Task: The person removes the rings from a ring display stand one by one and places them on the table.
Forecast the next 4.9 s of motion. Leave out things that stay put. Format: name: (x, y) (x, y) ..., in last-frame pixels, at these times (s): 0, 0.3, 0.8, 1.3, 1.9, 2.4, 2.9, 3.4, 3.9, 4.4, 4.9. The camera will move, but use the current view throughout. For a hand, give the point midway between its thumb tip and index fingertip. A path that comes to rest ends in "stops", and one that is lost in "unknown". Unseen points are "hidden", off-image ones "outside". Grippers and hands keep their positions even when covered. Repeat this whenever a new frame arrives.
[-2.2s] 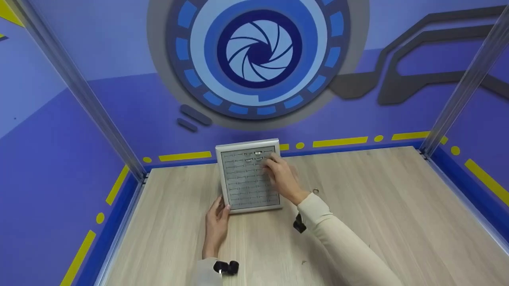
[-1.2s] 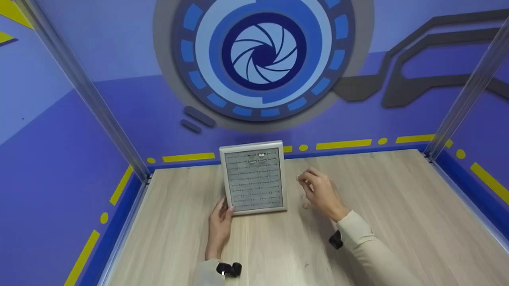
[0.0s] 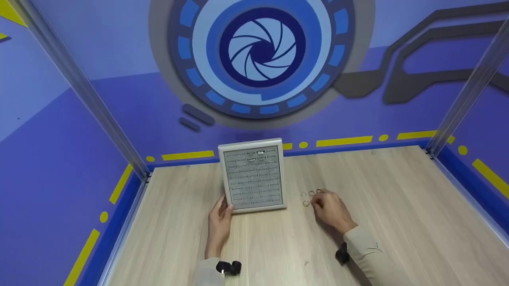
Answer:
slim silver ring: (262, 159) (262, 159) (262, 159) (262, 159) (262, 159) (262, 159) (261, 159) (261, 159) (261, 160) (266, 161) (289, 167)
left hand: (232, 201) (232, 201) (231, 202) (231, 202) (232, 201) (231, 196) (229, 182) stops
right hand: (316, 206) (316, 206) (316, 206) (309, 186) (287, 169) (271, 166) (264, 163) (263, 162) (264, 162) (269, 165) (293, 171)

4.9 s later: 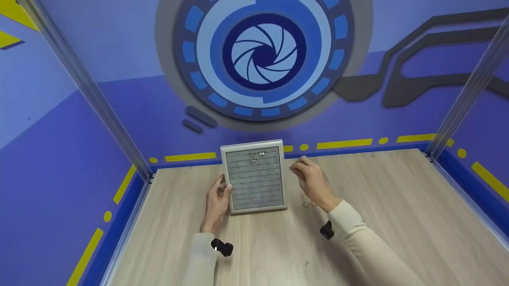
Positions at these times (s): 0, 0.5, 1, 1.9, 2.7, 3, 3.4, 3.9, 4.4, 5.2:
slim silver ring: (289, 168) (308, 180) (318, 194) (322, 203) (322, 203) hidden hidden hidden hidden hidden
right hand: (294, 172) (313, 185) (323, 199) (323, 207) (325, 205) (319, 192) (303, 177) (288, 166) (275, 162) (263, 157)

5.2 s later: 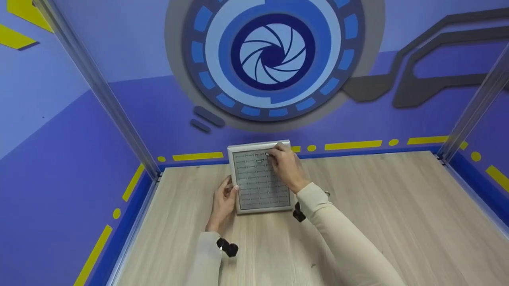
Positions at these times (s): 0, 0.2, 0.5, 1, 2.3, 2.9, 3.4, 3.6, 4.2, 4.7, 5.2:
wide shiny ring: (268, 154) (268, 154) (268, 154) (269, 155) (283, 161) (295, 170) (305, 181) (307, 190) (310, 208) (313, 212) (313, 212)
right hand: (271, 157) (272, 157) (273, 158) (273, 158) (287, 165) (299, 175) (309, 188) (311, 197) (314, 213) stops

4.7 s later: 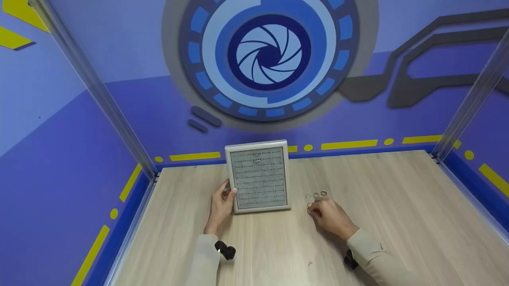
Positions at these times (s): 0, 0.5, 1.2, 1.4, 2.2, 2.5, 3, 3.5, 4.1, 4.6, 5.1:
silver band ring: (257, 160) (257, 160) (257, 160) (257, 160) (258, 162) (256, 162) (256, 162) (256, 160) (265, 163) (281, 167) (295, 176)
right hand: (312, 215) (312, 214) (294, 180) (283, 173) (261, 166) (259, 165) (259, 164) (260, 165) (270, 167) (285, 172) (300, 181)

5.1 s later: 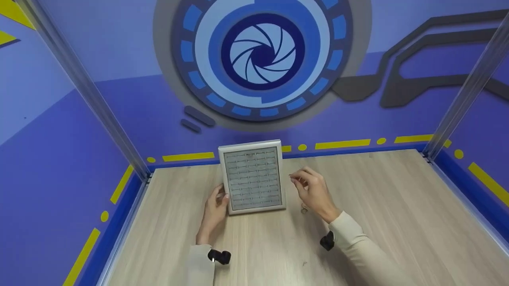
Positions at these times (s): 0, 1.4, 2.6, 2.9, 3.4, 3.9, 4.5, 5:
silver band ring: (289, 176) (312, 200) (312, 209) hidden hidden hidden hidden hidden
right hand: (294, 182) (316, 206) (313, 207) (304, 192) (276, 166) (257, 161) stops

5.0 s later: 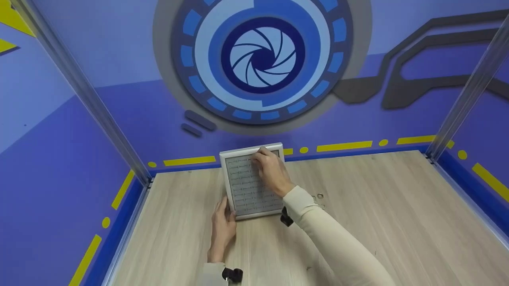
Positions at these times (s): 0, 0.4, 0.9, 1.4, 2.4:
thin dark ring: (252, 160) (255, 160) (264, 161) (285, 169) (321, 197)
right hand: (257, 163) (257, 164) (267, 165) (290, 173) (324, 202)

